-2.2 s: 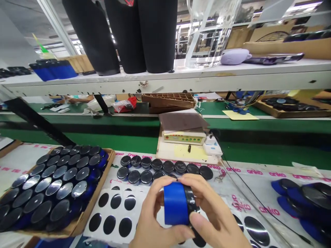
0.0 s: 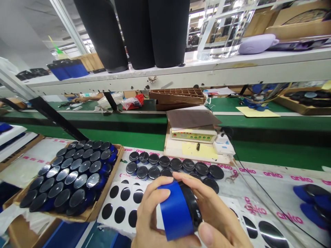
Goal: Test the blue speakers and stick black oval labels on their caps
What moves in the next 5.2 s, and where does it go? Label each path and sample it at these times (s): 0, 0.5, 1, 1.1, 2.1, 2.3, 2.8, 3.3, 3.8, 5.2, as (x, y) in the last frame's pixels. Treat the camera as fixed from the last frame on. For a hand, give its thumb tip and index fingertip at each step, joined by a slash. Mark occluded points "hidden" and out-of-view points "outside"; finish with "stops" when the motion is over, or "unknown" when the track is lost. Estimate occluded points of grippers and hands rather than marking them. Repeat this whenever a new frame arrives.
blue speaker with black cap: (179, 209) (180, 209) (180, 207) (180, 207) (177, 204) (176, 202) (243, 187) (249, 191) stops
blue speaker with black cap: (211, 185) (211, 185) (211, 185) (211, 185) (211, 185) (211, 185) (211, 185) (211, 185) (204, 190) (179, 177)
left hand: outside/(167, 193) (199, 243)/(168, 198) (193, 235)/(169, 198) (192, 234)/(169, 198) (191, 231)/(165, 194) (189, 227)/(164, 190) (173, 209)/(174, 193) (166, 204)/(167, 191) (149, 192)/(149, 183) (135, 148)/(135, 139)
right hand: (199, 223)/(185, 181) (201, 225)/(184, 185) (200, 220)/(183, 185) (200, 220)/(183, 185) (196, 220)/(184, 184) (191, 214)/(181, 182) (241, 183)/(241, 176) (190, 234)/(180, 226) (199, 197)/(198, 189) unknown

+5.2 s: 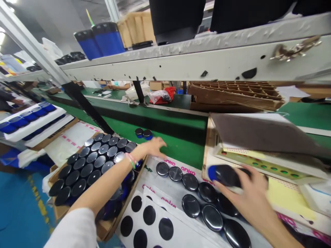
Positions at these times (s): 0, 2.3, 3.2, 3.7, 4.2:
blue speaker with black cap: (191, 206) (191, 206) (191, 206) (177, 178) hidden
blue speaker with black cap: (213, 218) (213, 218) (213, 218) (192, 185) hidden
blue speaker with black cap: (236, 234) (236, 234) (236, 234) (243, 237) (252, 241)
blue speaker with black cap: (273, 226) (273, 226) (273, 226) (273, 226) (279, 231)
left hand: (164, 158)/(164, 144) (125, 122)/(127, 117) (178, 189)/(186, 170) (193, 199)/(196, 174) (170, 128)/(172, 123)

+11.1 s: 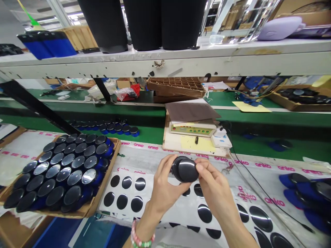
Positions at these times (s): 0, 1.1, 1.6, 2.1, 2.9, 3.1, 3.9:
blue speaker with black cap: (181, 169) (188, 177) (191, 178) (168, 157) stops
blue speaker with black cap: (186, 169) (186, 169) (186, 169) (186, 169) (189, 172) (195, 174) (213, 182)
black oval label: (188, 170) (189, 177) (192, 177) (169, 155) stops
black oval label: (199, 190) hidden hidden (183, 189) (210, 183) (209, 176) (211, 181)
left hand: (188, 178)/(178, 156) (196, 184)/(182, 160) (196, 187)/(190, 161) (173, 171)/(171, 159) (193, 181)/(185, 163) (201, 182)/(195, 163) (216, 191)/(205, 160)
right hand: (198, 164)/(195, 169) (201, 173)/(204, 181) (191, 163)/(185, 161) (186, 197)/(177, 190) (218, 183)/(220, 188) (223, 173)/(222, 179) (228, 177)/(228, 187)

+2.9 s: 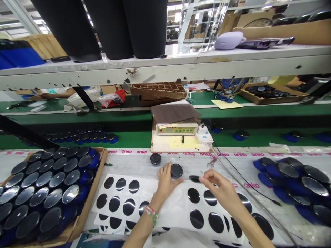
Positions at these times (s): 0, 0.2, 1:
blue speaker with black cap: (176, 172) (180, 172) (188, 177)
black oval label: (194, 178) (192, 172) (190, 176)
left hand: (181, 179)/(173, 163) (188, 179)/(180, 162) (195, 186)/(182, 158)
right hand: (200, 178)/(203, 182) (202, 167)/(202, 173) (201, 171)/(203, 179)

